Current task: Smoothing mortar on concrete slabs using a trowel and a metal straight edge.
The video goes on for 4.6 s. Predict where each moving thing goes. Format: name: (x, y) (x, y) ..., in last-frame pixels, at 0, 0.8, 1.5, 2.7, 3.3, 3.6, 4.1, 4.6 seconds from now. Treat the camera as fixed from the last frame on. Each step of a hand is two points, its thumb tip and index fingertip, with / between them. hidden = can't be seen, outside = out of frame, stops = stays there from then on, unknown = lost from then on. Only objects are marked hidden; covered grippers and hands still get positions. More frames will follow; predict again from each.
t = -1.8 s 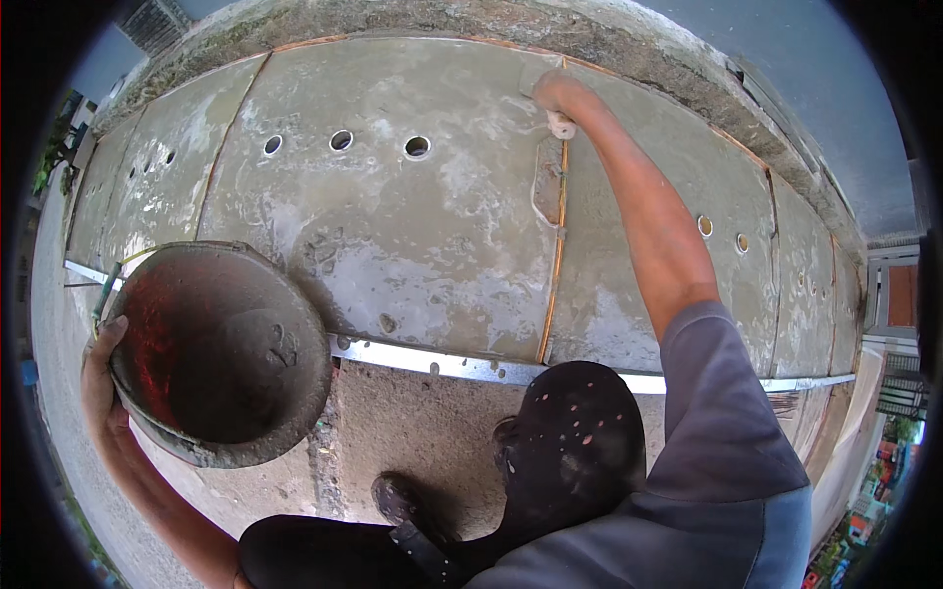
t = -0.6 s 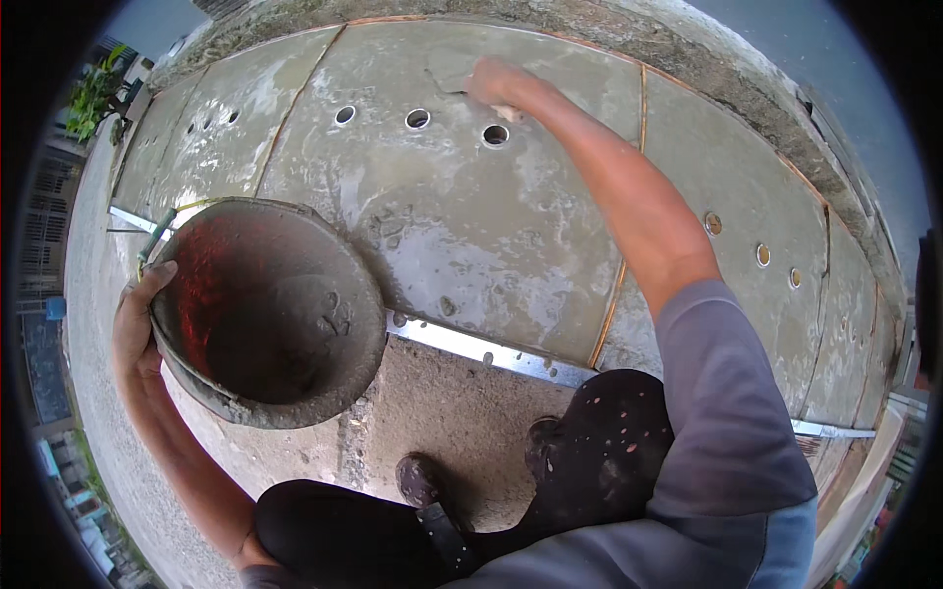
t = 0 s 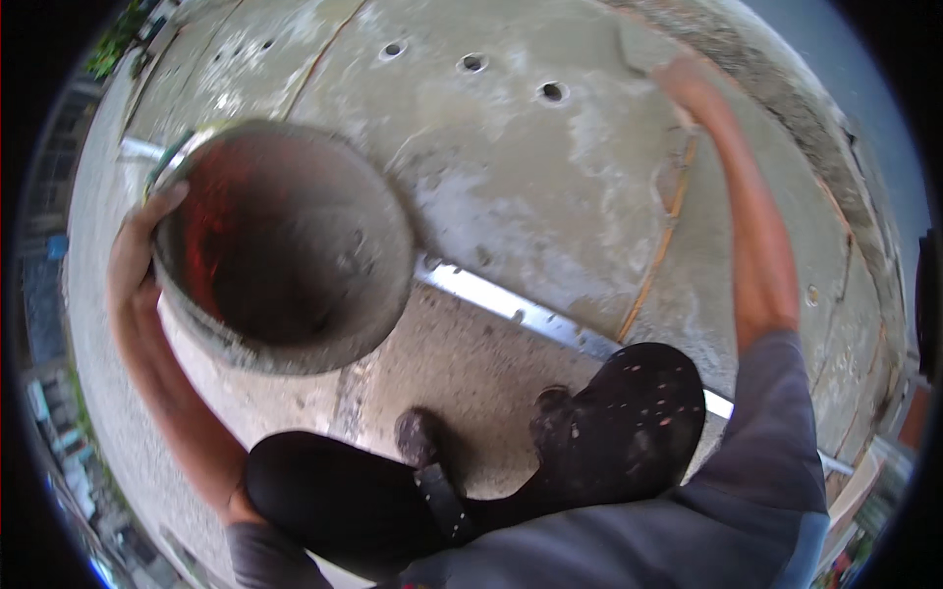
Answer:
red mortar bucket: (281, 247) (294, 242) (304, 217) (226, 316) (248, 325) (244, 326) stops
trowel with wooden handle: (650, 68) (336, 221) (435, 270) (486, 207) (416, 183) (463, 214) (469, 159) (429, 153)
left hand: (177, 189)/(200, 180) (213, 145)/(217, 144) (231, 98)/(238, 111) (158, 347)/(165, 339) (185, 347)/(193, 338) (182, 351)/(189, 338) (183, 340)/(191, 328) (180, 340)/(189, 325)
right hand: (664, 77)/(679, 73) (359, 199)/(344, 190) (455, 260)/(475, 268) (519, 211)/(532, 199) (452, 187)/(462, 176) (502, 224)/(515, 214) (498, 172)/(513, 166) (451, 157)/(470, 153)

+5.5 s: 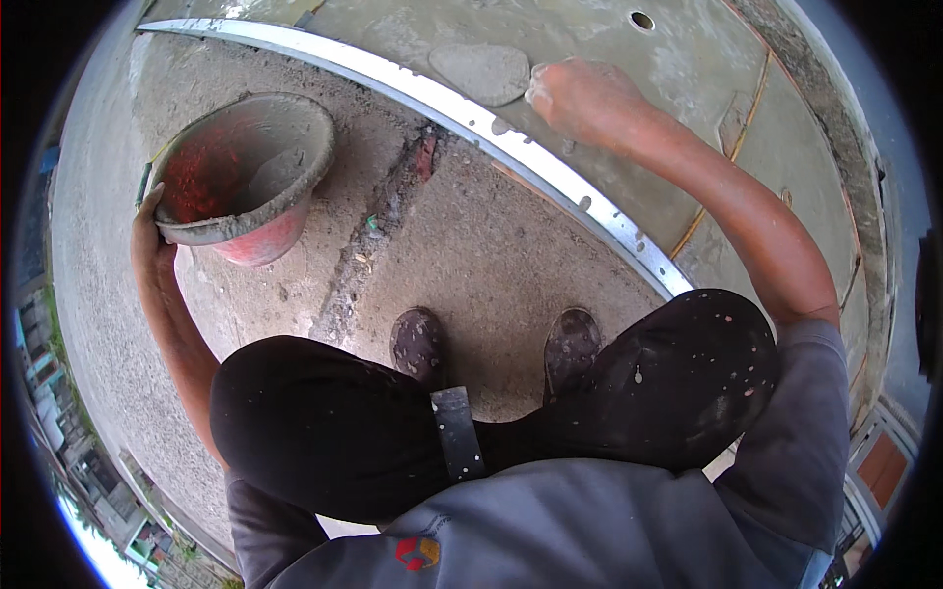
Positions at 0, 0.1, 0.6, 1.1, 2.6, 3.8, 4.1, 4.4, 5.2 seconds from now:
trowel with wooden handle: (511, 81) (535, 100) (592, 125) (637, 157) (613, 97) (536, 6) (536, 8) (542, 2) (478, 22)
right hand: (546, 93)/(563, 98) (571, 125)/(585, 127) (616, 148)/(622, 148) (657, 179)/(660, 177) (644, 121)/(649, 118) (555, 16)/(568, 23) (561, 24)/(576, 31) (564, 15)/(581, 24) (516, 28)/(525, 30)

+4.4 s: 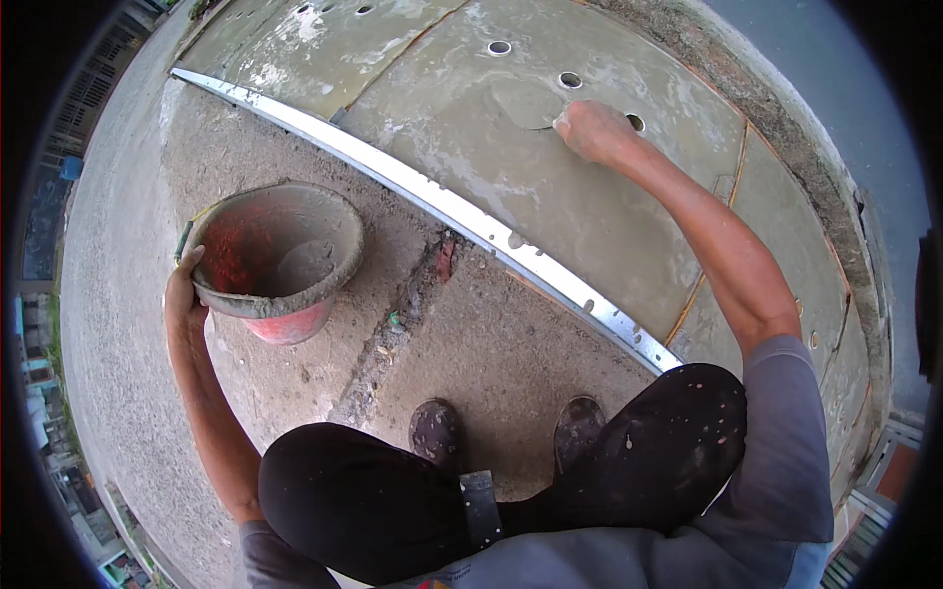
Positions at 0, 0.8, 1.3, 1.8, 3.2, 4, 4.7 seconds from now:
red mortar bucket: (276, 261) (279, 258) (273, 266) (284, 255) outside outside outside
trowel with wooden handle: (545, 113) (491, 138) (433, 126) (484, 113) (705, 150) (683, 5) outside
right hand: (565, 126)/(579, 132) (524, 145)/(532, 145) (468, 128)/(477, 127) (511, 129)/(511, 130) (717, 183)/(713, 192) (688, 33)/(687, 38) (673, 12)/(673, 10)

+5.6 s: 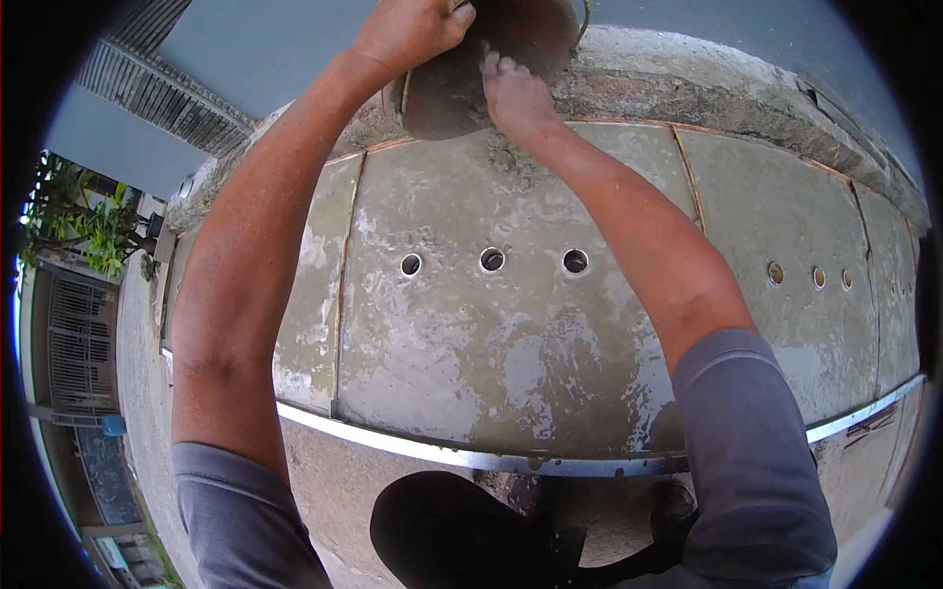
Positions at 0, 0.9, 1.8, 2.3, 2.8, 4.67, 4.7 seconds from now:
red mortar bucket: (479, 62) (477, 78) (488, 81) (486, 80) (479, 78) (306, 509) (306, 509)
trowel with wooden handle: (485, 62) (500, 110) (488, 101) (545, 152) (552, 112) (431, 201) (423, 201)
left hand: (480, 3)/outside (470, 23)/(482, 14) (490, 8)/(488, 2) (474, 17)/(472, 11) (447, 24)/(447, 18) (290, 536)/(308, 565) (279, 523)/(291, 554)
right hand: (499, 78)/(501, 58) (530, 138)/(529, 123) (504, 122)/(501, 110) (576, 175)/(565, 157) (578, 157)/(574, 146) (437, 196)/(457, 204) (430, 201)/(451, 209)

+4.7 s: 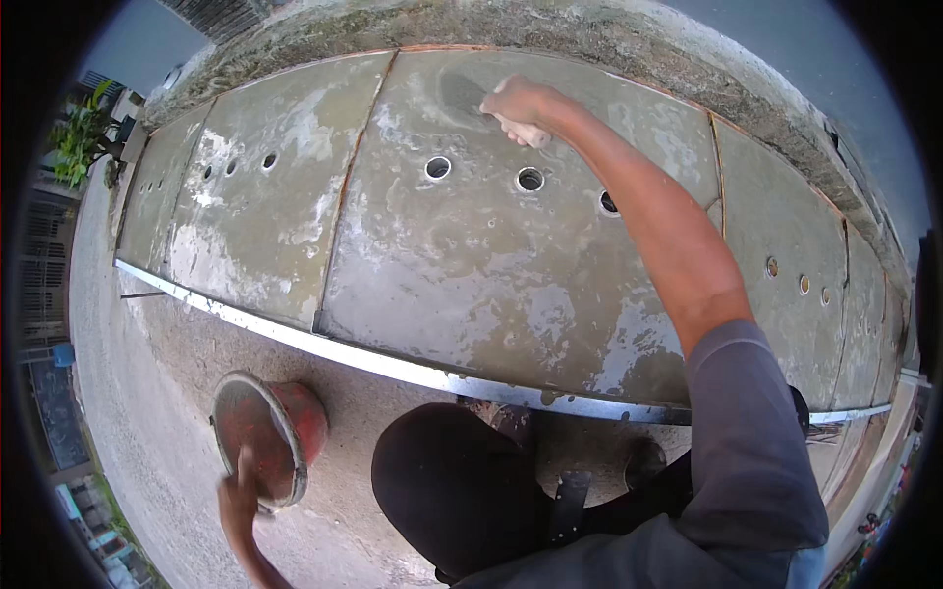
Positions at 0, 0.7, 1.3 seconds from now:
left hand: (245, 451)/(255, 488) (606, 506)/(603, 474) (596, 483)/(589, 471)

